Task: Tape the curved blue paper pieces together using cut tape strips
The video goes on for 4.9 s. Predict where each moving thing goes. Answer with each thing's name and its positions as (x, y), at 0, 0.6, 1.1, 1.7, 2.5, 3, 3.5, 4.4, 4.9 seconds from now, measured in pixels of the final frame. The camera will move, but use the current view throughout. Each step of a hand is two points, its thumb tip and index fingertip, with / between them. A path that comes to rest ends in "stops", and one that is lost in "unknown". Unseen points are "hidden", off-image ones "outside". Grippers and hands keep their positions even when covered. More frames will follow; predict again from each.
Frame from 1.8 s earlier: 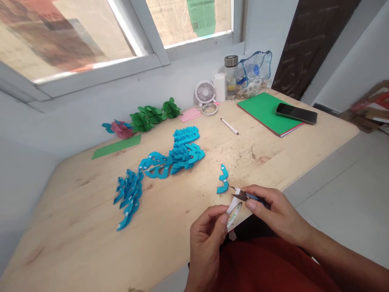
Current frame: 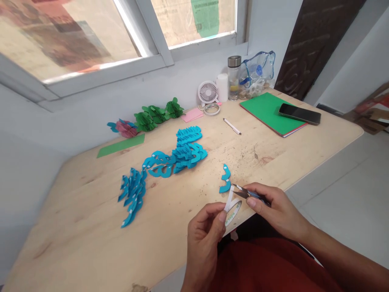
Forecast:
white tape roll: (233, 213) (233, 211) (232, 211) (232, 210) (233, 211) (234, 211) (234, 212) (245, 141) (253, 119)
blue-handled thread snips: (250, 194) (249, 198) (249, 196) (249, 193) (247, 198) (247, 199) (247, 198) (277, 161) (292, 154)
left hand: (226, 212)/(228, 211) (225, 213)/(228, 211) (226, 213)/(229, 211) (224, 212)/(227, 212) (228, 212)/(231, 211) (228, 211)/(230, 209) (231, 210)/(232, 208) (241, 148)/(243, 144) (259, 126)/(261, 123)
right hand: (244, 198)/(235, 194) (244, 203)/(232, 198) (245, 200)/(235, 199) (244, 199)/(239, 198) (241, 204)/(235, 202) (241, 206)/(235, 204) (241, 204)/(234, 200) (272, 165)/(267, 157) (287, 156)/(281, 152)

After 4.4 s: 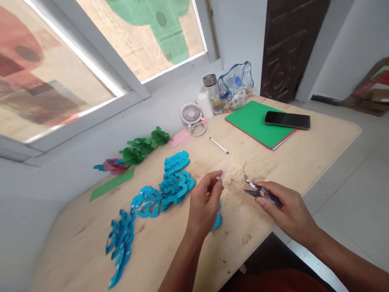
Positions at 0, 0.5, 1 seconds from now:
white tape roll: (222, 176) (237, 135) (241, 139)
blue-handled thread snips: (263, 192) (281, 179) (272, 188)
left hand: (221, 182)/(224, 176) (246, 141)/(248, 137) (238, 157)/(241, 155)
right hand: (257, 199)/(252, 187) (274, 183)/(270, 176) (267, 194)/(262, 182)

